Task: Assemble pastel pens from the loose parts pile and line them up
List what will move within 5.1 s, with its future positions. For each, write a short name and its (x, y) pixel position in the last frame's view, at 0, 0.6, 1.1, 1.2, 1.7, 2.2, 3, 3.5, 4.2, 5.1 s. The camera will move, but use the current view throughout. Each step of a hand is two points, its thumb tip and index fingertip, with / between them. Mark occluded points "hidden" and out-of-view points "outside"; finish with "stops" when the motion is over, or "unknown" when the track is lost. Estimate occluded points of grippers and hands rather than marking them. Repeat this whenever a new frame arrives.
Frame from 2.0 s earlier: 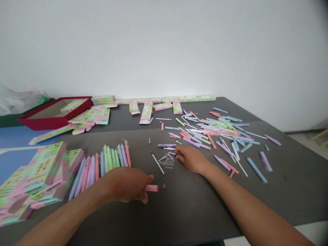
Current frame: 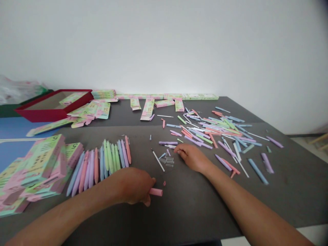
right hand: (179, 153)/(174, 154) (173, 163)/(169, 159) (176, 161)/(172, 158) (178, 159)/(174, 156) (182, 153)/(181, 153) (174, 164)/(173, 164) (170, 153)/(169, 154) (189, 136)/(188, 135) (218, 129)/(214, 127) (218, 131)/(215, 133)

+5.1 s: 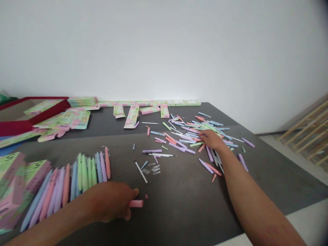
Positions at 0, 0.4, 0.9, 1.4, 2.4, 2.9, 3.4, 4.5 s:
right hand: (201, 136)/(199, 137) (192, 138)/(190, 136) (180, 140)/(178, 132) unknown

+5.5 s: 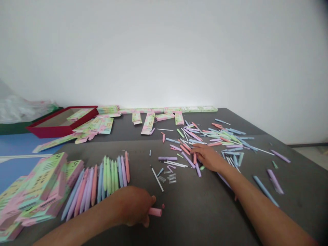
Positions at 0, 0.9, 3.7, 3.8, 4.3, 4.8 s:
pink pen barrel: (154, 212) (151, 207) (148, 200) stops
pile of pastel pen parts: (210, 143) (209, 142) (206, 146) stops
left hand: (143, 229)/(152, 206) (140, 226)/(150, 206) (138, 215)/(144, 216) (138, 215)/(144, 216) stops
right hand: (196, 154)/(188, 154) (181, 155)/(176, 150) (214, 139)/(213, 134) (209, 141)/(208, 136) (194, 147)/(195, 138) (183, 163)/(183, 147)

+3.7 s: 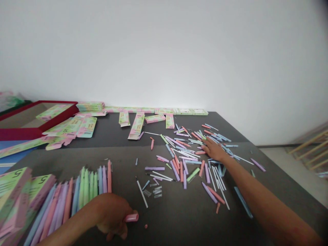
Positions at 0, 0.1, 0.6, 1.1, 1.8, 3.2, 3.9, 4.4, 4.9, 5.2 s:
pink pen barrel: (131, 218) (132, 218) (131, 218) (132, 219) (132, 219) (132, 221) (134, 224) (137, 225) (140, 229) (143, 230)
pile of pastel pen parts: (195, 152) (194, 152) (193, 154) (193, 155) (192, 158) (192, 159) (194, 161) (195, 156) stops
left hand: (119, 238)/(126, 237) (119, 238)/(127, 237) (119, 237)/(126, 235) (119, 239)/(128, 234) (119, 238)/(128, 234) (119, 237)/(129, 233) (122, 245)/(133, 228) outside/(134, 229) outside/(133, 230) outside/(133, 233)
right hand: (203, 146)/(202, 140) (198, 148)/(197, 142) (183, 154)/(184, 144) (171, 173)/(172, 156) (179, 213)/(176, 186) (188, 188)/(180, 176) (173, 194)/(169, 186) (170, 173)/(167, 162) (162, 166)/(160, 157) (165, 163)/(164, 155)

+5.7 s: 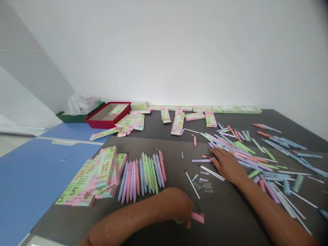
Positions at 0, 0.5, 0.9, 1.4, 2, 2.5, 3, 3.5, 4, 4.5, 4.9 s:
pink pen barrel: (197, 217) (199, 217) (193, 214) (191, 211) (189, 209) (189, 210) (189, 210) (190, 210) (189, 210) (189, 209) (187, 207)
pile of pastel pen parts: (249, 157) (248, 157) (249, 155) (248, 151) (248, 151) (248, 151) (248, 151) (249, 151) (249, 152) (243, 154) (240, 154)
long flattened pastel carton: (178, 123) (178, 123) (178, 123) (178, 123) (178, 123) (168, 124) (163, 128) stops
small pastel carton: (166, 116) (166, 116) (166, 116) (166, 116) (166, 116) (163, 115) (157, 115) stops
left hand: (185, 232)/(187, 216) (184, 232)/(187, 217) (182, 228)/(185, 211) (181, 225)/(185, 210) (177, 223)/(184, 211) (175, 223)/(184, 212) unknown
right hand: (211, 159)/(209, 151) (218, 157)/(216, 149) (214, 149)/(213, 145) (198, 141)/(196, 140) (186, 131)/(188, 126) (170, 134)/(168, 127) (183, 133)/(182, 129) (197, 140)/(196, 139) (205, 142)/(203, 140) (216, 145)/(213, 140) (222, 137)/(221, 133)

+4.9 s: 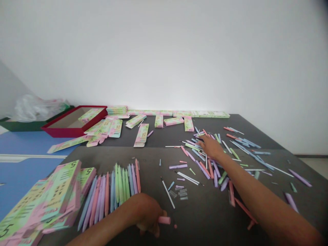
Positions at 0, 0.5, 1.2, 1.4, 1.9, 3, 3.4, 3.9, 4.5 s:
left hand: (146, 240)/(160, 225) (146, 239)/(160, 226) (149, 237)/(160, 231) (150, 236)/(159, 232) (151, 235)/(157, 231) stops
right hand: (199, 142)/(198, 137) (199, 144)/(197, 140) (204, 147)/(202, 142) (207, 153)/(205, 147) (219, 160)/(216, 151) (227, 161)/(224, 152) (246, 159)/(243, 150) (297, 193)/(296, 186) (283, 187)/(281, 178)

